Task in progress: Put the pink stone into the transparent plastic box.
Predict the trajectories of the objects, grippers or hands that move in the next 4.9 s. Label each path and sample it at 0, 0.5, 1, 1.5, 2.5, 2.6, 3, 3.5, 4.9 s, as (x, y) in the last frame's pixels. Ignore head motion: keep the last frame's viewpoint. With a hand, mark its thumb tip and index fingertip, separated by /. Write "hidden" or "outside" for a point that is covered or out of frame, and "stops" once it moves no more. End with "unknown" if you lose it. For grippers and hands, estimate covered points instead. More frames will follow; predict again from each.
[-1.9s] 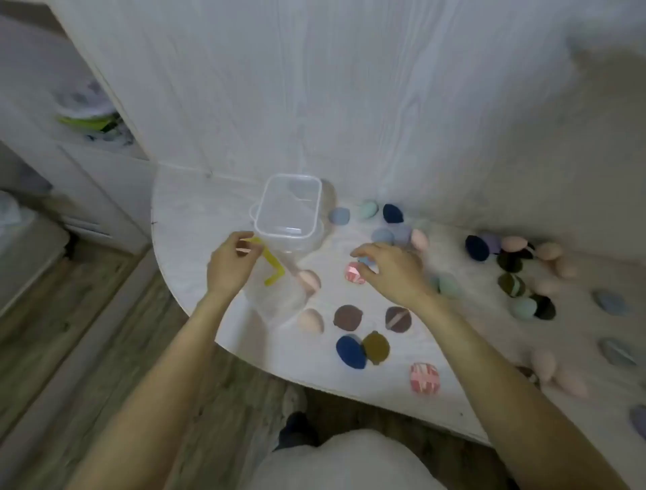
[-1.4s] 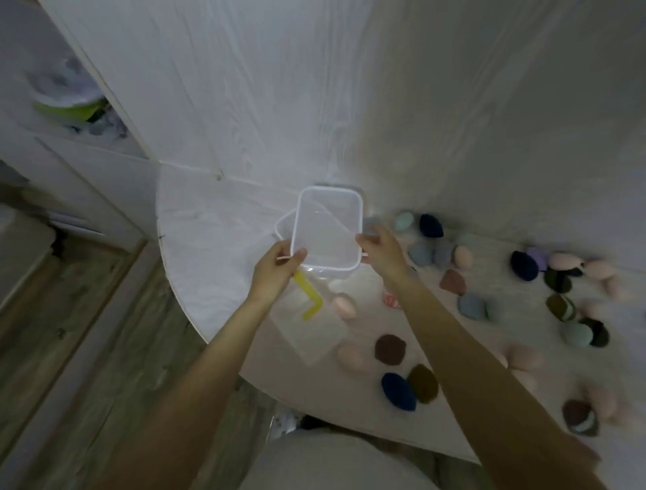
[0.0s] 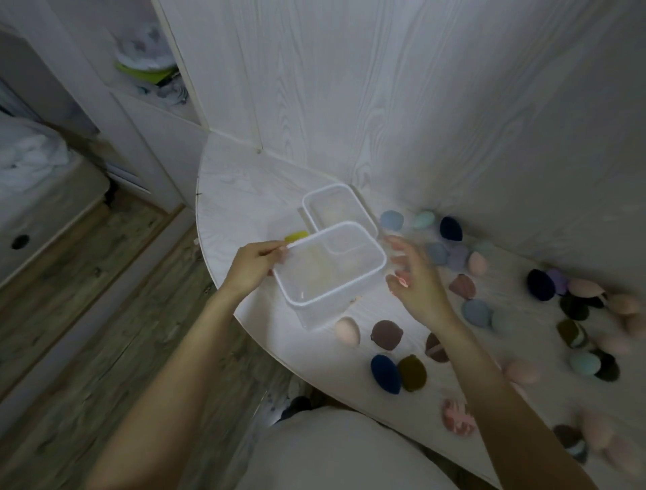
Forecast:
clear plastic box with white-rimmed hinged lid: (329, 269) (327, 263) (325, 255) (346, 217) (374, 196) (374, 196) (374, 196) (374, 196) (368, 194)
pale pink egg-shaped sponge: (351, 286) (351, 286) (351, 286) (351, 286) hidden hidden hidden (353, 214) (332, 219)
pale pink egg-shaped sponge: (348, 331) (348, 331) (348, 331) (348, 331) (348, 331) (348, 331) (348, 331) (413, 264) (356, 222)
left hand: (287, 246)/(295, 241) (288, 271)/(286, 238) (281, 254)/(287, 241) (302, 214)/(302, 198) (366, 267)/(375, 257) (364, 293)/(375, 279) (354, 283)/(365, 277) (349, 219)/(347, 205) (335, 227)/(340, 213)
right hand: (388, 274)/(382, 243) (370, 231)/(367, 221) (369, 198)/(373, 212) (387, 214)/(399, 194) (414, 275)/(411, 269) (411, 300)/(410, 294) (342, 337)/(362, 320) (405, 271)/(420, 255) (361, 216)/(356, 209)

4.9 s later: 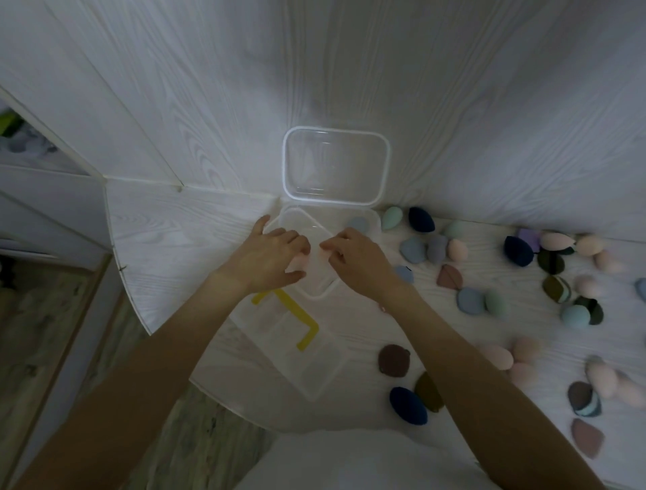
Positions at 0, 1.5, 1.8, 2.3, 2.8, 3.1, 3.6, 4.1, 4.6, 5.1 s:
pale pink egg-shaped sponge: (299, 262) hidden hidden hidden hidden (318, 245) stops
pale pink egg-shaped sponge: (327, 257) (341, 263) (337, 259) (335, 260) (338, 259) (341, 262) (345, 266) stops
pale pink egg-shaped sponge: (457, 250) (443, 245) (360, 238) (352, 254) (356, 256) (359, 259) (365, 265) stops
pale pink egg-shaped sponge: (496, 357) (496, 357) (496, 357) (496, 357) (496, 357) (496, 357) (496, 357) (498, 351) (365, 235) (332, 212)
pale pink egg-shaped sponge: (522, 374) (522, 374) (522, 374) (522, 374) (522, 374) (522, 374) (522, 374) (521, 374) (448, 269) (368, 237)
left hand: (306, 271)/(305, 251) (344, 271)/(335, 258) (338, 275)/(332, 259) (340, 275)/(326, 261) (350, 271)/(337, 249) (382, 272)/(381, 262) (486, 395)/(492, 368) (501, 368)/(494, 341) (365, 253)/(369, 220) (338, 221)/(333, 203)
right hand: (332, 251)/(322, 240) (437, 250)/(452, 241) (363, 242)/(355, 233) (353, 245)/(352, 244) (367, 244)/(359, 236) (412, 250)/(402, 247) (560, 428)/(553, 409) (525, 386)/(534, 370) (438, 279)/(449, 256) (386, 254)/(382, 243)

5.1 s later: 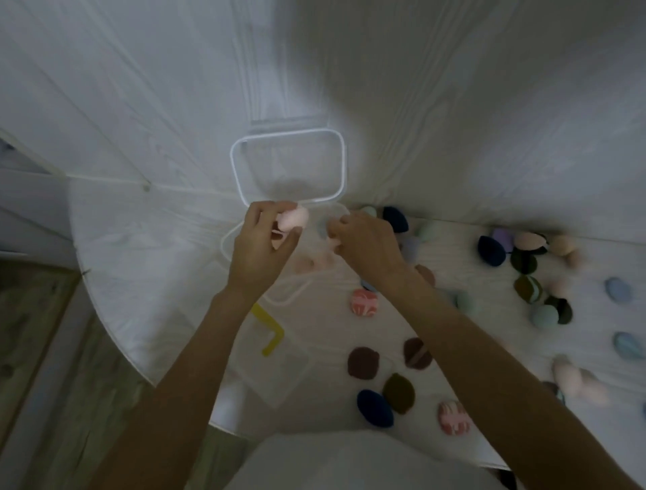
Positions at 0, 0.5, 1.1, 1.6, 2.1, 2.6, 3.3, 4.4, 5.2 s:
clear plastic box with white-rimmed hinged lid: (298, 224) (298, 224) (298, 224) (298, 224) (298, 224) (297, 243) (316, 259) (412, 318) (410, 313)
pale pink egg-shaped sponge: (293, 217) (322, 228) (329, 241) (329, 252) (327, 261) (445, 340) stops
pale pink egg-shaped sponge: (334, 240) (340, 254) hidden hidden hidden hidden hidden hidden hidden
pale pink egg-shaped sponge: (498, 347) (498, 347) (498, 347) (498, 347) (498, 347) (498, 347) (498, 347) (489, 335) (433, 326)
left hand: (298, 227)/(294, 208) (321, 231)/(316, 222) (333, 247)/(322, 235) (338, 284)/(326, 232) (335, 293)/(322, 250) (337, 300)/(330, 258) (318, 325)/(344, 281) (432, 370)/(435, 331) (429, 368)/(437, 332)
right hand: (352, 258)/(347, 247) (340, 245)/(345, 243) (339, 272)/(331, 263) (327, 244)/(332, 241) (332, 249)/(330, 250) (401, 287)/(395, 275) (358, 290)/(365, 249) (495, 342)/(500, 325) (452, 330)/(450, 339)

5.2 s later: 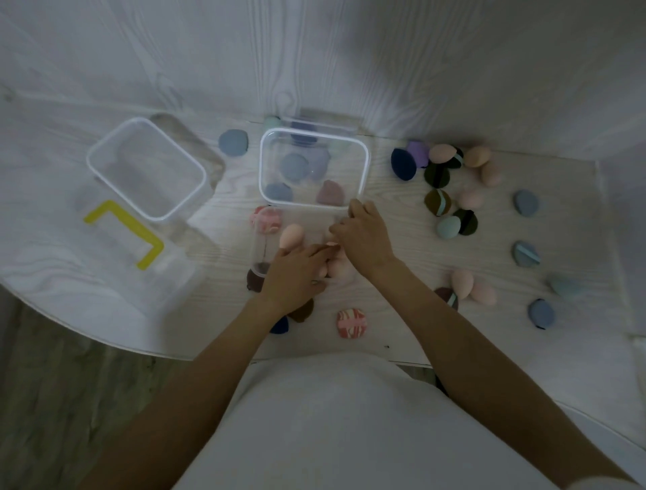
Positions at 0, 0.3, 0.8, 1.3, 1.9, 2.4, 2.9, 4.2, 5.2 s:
clear plastic box with white-rimmed hinged lid: (306, 224) (305, 226) (310, 226) (310, 222) (310, 225) (312, 227) (314, 226) (354, 231) (375, 228)
pale pink egg-shaped sponge: (333, 238) (429, 250) stops
pale pink egg-shaped sponge: (461, 282) (461, 282) (394, 257) (312, 227) (316, 247) (321, 249) hidden hidden hidden
pale pink egg-shaped sponge: (470, 200) (470, 200) (470, 200) (470, 200) (470, 200) (470, 200) (470, 200) (470, 200) (341, 235)
left hand: (326, 278)/(335, 243) (325, 277)/(332, 243) (331, 277)/(330, 256) (327, 279)/(325, 255) (314, 273)/(314, 250) (320, 274)/(320, 242) (313, 274)/(315, 260) (352, 281)/(358, 224) (353, 285)/(335, 263)
right hand: (350, 240)/(346, 248) (371, 243)/(362, 230) (462, 289)/(455, 276) (317, 237)/(310, 216) (322, 244)/(316, 239) (333, 249)/(329, 251) (281, 243)/(286, 239) (471, 221)/(463, 208) (354, 241)/(335, 233)

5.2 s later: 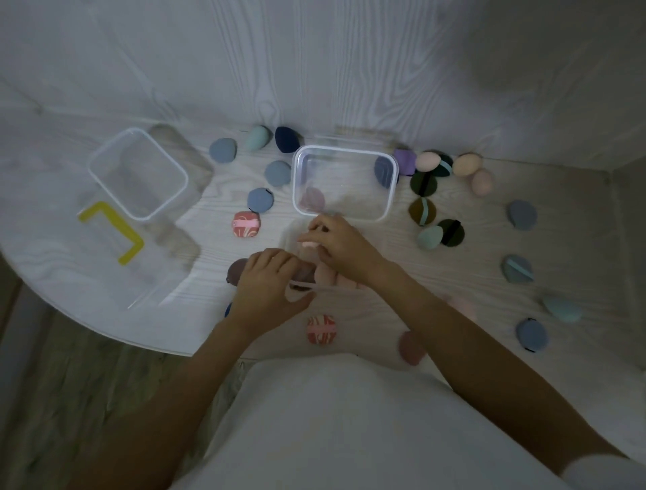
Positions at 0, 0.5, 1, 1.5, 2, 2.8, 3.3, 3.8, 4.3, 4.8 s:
clear plastic box with white-rimmed hinged lid: (337, 234) (334, 238) (335, 240) (336, 239) (338, 227) (343, 236) (342, 236) (349, 252) (368, 236) (367, 235)
pale pink egg-shaped sponge: (311, 240) (302, 271) (342, 273) stops
pale pink egg-shaped sponge: (462, 307) (462, 307) (432, 289) (397, 267) (317, 238) (342, 238) (321, 252) hidden hidden hidden
pale pink egg-shaped sponge: (481, 182) (481, 182) (481, 182) (481, 182) (481, 182) (481, 182) (481, 182) (481, 182) (479, 180) (379, 216)
left hand: (314, 290)/(300, 267) (296, 283)/(296, 254) (307, 294)/(321, 272) (310, 287)/(313, 267) (311, 275)/(309, 253) (306, 261)/(310, 249) (298, 294)/(290, 268) (305, 295)/(312, 255) (344, 291)/(335, 252) (347, 292)/(339, 249)
right hand: (323, 247)/(304, 238) (305, 266)/(306, 264) (438, 295)/(429, 277) (388, 273)/(406, 258) (327, 245)/(325, 229) (349, 237)/(350, 228) (331, 266)/(331, 265) (421, 229)/(420, 225) (472, 189)/(471, 181) (379, 224)/(380, 205)

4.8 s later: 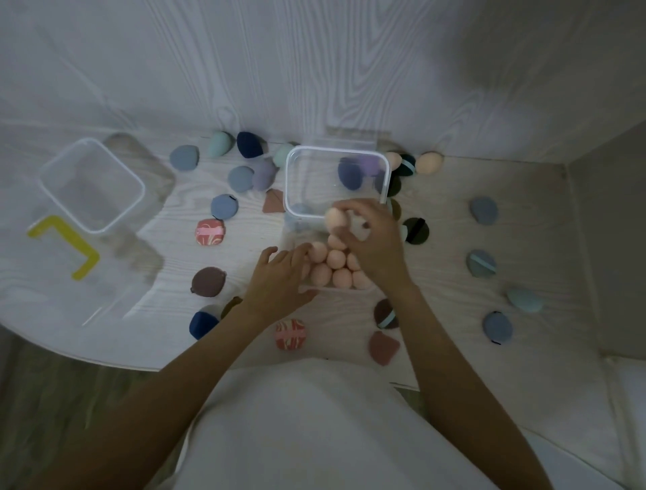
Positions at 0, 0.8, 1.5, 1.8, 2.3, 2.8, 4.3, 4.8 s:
pale pink egg-shaped sponge: (337, 218) (297, 261) (301, 270) (301, 270) (301, 270) (301, 270) (301, 270) hidden
pale pink egg-shaped sponge: (393, 161) (393, 161) (393, 161) (393, 161) (398, 193) (311, 227) (318, 230) hidden
peach egg-shaped sponge: (429, 163) (429, 163) (429, 163) (429, 163) (429, 163) (429, 163) (411, 204) (300, 229)
left hand: (314, 296)/(303, 253) (283, 283)/(289, 273) (294, 299)/(306, 252) (294, 298)/(303, 256) (298, 293)/(304, 250) (296, 289)/(305, 254) (296, 286)/(306, 244) (293, 284)/(304, 253)
right hand: (336, 226)/(337, 207) (300, 250)/(297, 253) (392, 210)/(383, 198) (412, 174)/(405, 157) (401, 197)/(408, 184) (317, 242)/(312, 239) (402, 216)/(422, 201) (305, 237)/(299, 228)

